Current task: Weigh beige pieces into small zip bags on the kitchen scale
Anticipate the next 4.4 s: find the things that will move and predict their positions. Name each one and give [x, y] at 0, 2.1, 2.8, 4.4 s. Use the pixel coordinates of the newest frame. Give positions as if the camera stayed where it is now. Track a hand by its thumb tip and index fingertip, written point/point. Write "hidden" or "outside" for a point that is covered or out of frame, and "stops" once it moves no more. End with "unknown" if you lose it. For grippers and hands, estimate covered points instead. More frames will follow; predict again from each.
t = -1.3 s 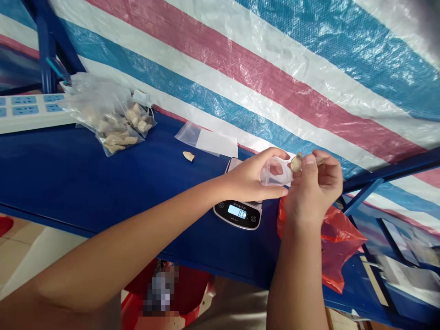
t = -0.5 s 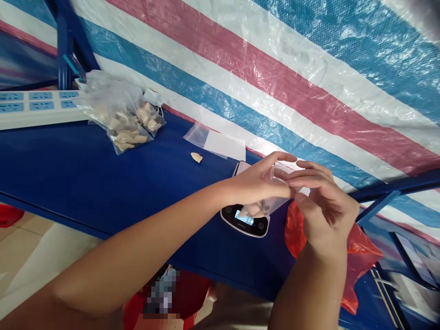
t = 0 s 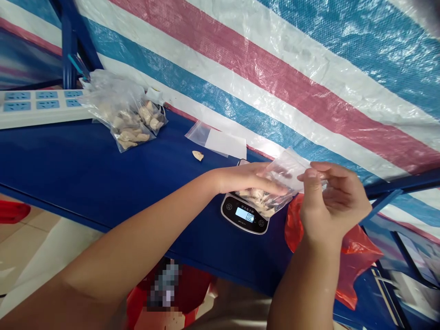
small clear zip bag: [272, 186] [159, 125] stops
handful of beige pieces: [258, 199] [163, 132] stops
small beige piece: [198, 155] [198, 155] [198, 155] [182, 157]
left hand: [292, 193]/[293, 187] [236, 153]/[223, 155] [226, 154]/[230, 159] unknown
right hand: [310, 171]/[311, 169] [312, 175]/[323, 187] [328, 186]/[330, 190] [188, 155]/[185, 149]

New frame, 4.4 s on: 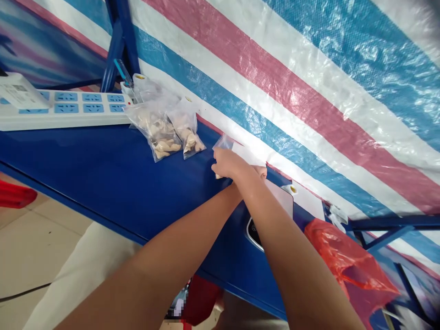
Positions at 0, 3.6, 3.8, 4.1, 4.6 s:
small clear zip bag: [225, 146] outside outside outside outside

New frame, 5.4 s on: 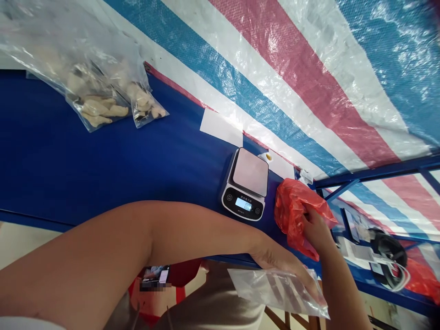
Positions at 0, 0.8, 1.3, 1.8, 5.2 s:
red plastic bag: hidden [299, 212] [300, 210] [303, 211] [311, 216]
left hand: [304, 307]/[317, 310] [311, 315]/[316, 313] unknown

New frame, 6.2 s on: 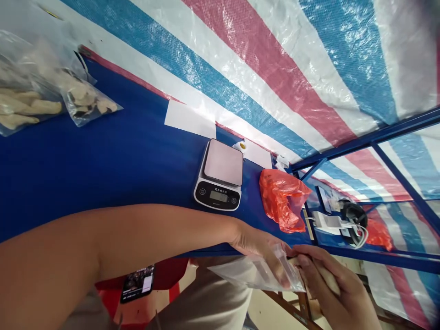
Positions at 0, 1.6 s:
few beige slices: [322, 272] [319, 241]
left hand: [287, 296]/[295, 281] [285, 286]/[293, 276]
right hand: [299, 260]/[292, 254] [317, 234]/[297, 244]

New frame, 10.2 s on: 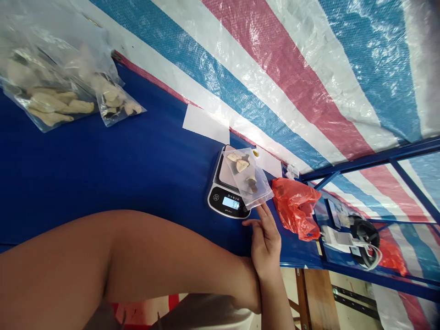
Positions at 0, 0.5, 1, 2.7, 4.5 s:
dark-edged beige piece: [252, 184] [246, 183] [292, 225] hidden hidden
right hand: [256, 222]/[254, 202] [251, 217]/[251, 188] [301, 251]/[302, 235] unknown

